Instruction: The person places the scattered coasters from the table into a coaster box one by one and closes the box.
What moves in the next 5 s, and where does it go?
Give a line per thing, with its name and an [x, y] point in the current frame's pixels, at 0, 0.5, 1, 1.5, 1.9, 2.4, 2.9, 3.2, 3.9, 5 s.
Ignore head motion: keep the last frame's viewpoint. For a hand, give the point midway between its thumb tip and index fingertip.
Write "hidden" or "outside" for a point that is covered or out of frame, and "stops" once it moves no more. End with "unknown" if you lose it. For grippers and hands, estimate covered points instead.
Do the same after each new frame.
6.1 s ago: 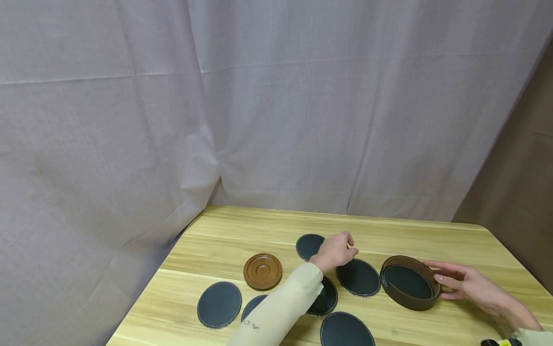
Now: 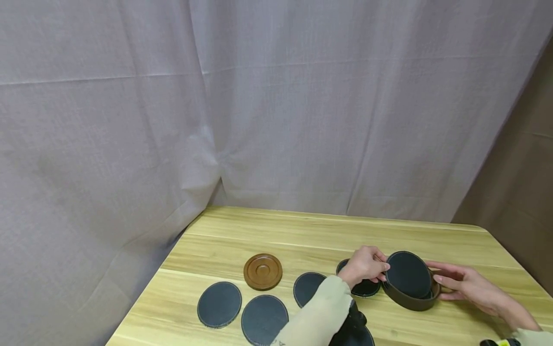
black round coaster: [362, 284] [362, 284] [362, 284] [362, 284] [362, 284] [358, 277] [358, 277] [358, 276] [360, 275] [373, 261]
left hand: [397, 265] [400, 267] [387, 255] [369, 250] [363, 258] [361, 268] [360, 267] [359, 265] [359, 256] [362, 250]

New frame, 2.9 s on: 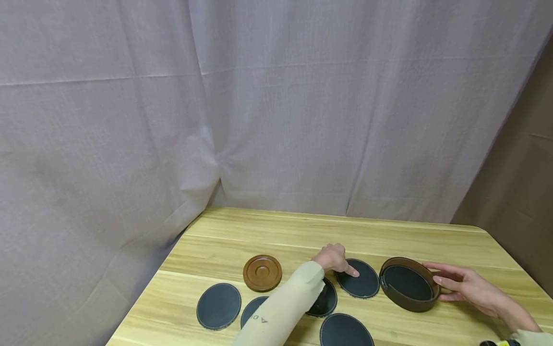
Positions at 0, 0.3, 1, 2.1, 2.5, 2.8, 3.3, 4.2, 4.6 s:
black round coaster: [358, 278] [357, 277] [360, 277] [373, 262] [384, 258] [392, 258] [402, 265] [412, 279] [408, 283]
left hand: [359, 268] [358, 266] [359, 257] [362, 251] [372, 251] [378, 252] [389, 259] [400, 269] [394, 256]

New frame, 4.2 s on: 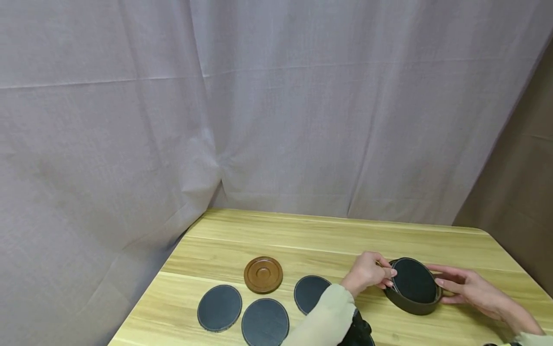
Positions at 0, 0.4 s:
left hand: [401, 271] [395, 258]

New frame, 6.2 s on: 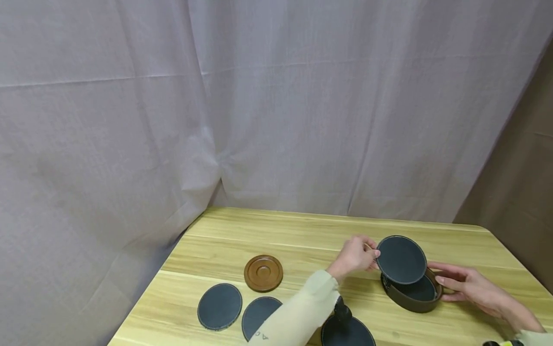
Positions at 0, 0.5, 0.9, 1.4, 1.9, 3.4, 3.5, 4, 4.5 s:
black round coaster: [401, 259] [410, 273] [414, 277] [412, 281] stops
left hand: [387, 252] [396, 262] [402, 267] [395, 260] [380, 257] [366, 315] [366, 319] [365, 329] [363, 323]

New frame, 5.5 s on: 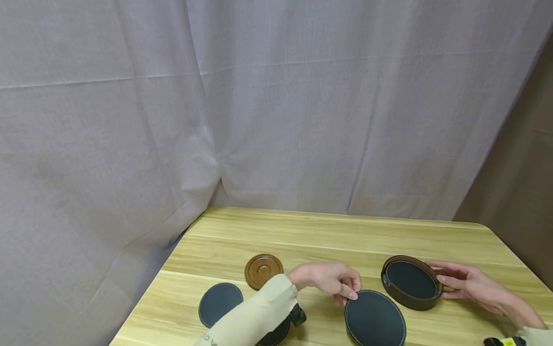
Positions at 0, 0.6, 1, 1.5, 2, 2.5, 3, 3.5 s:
black round coaster: [375, 319] [379, 287] [377, 270] [379, 257] [389, 261] [403, 269] [412, 274] [412, 277]
left hand: [363, 295] [363, 275] [364, 263] [368, 255] [380, 257] [395, 263] [401, 269] [391, 269]

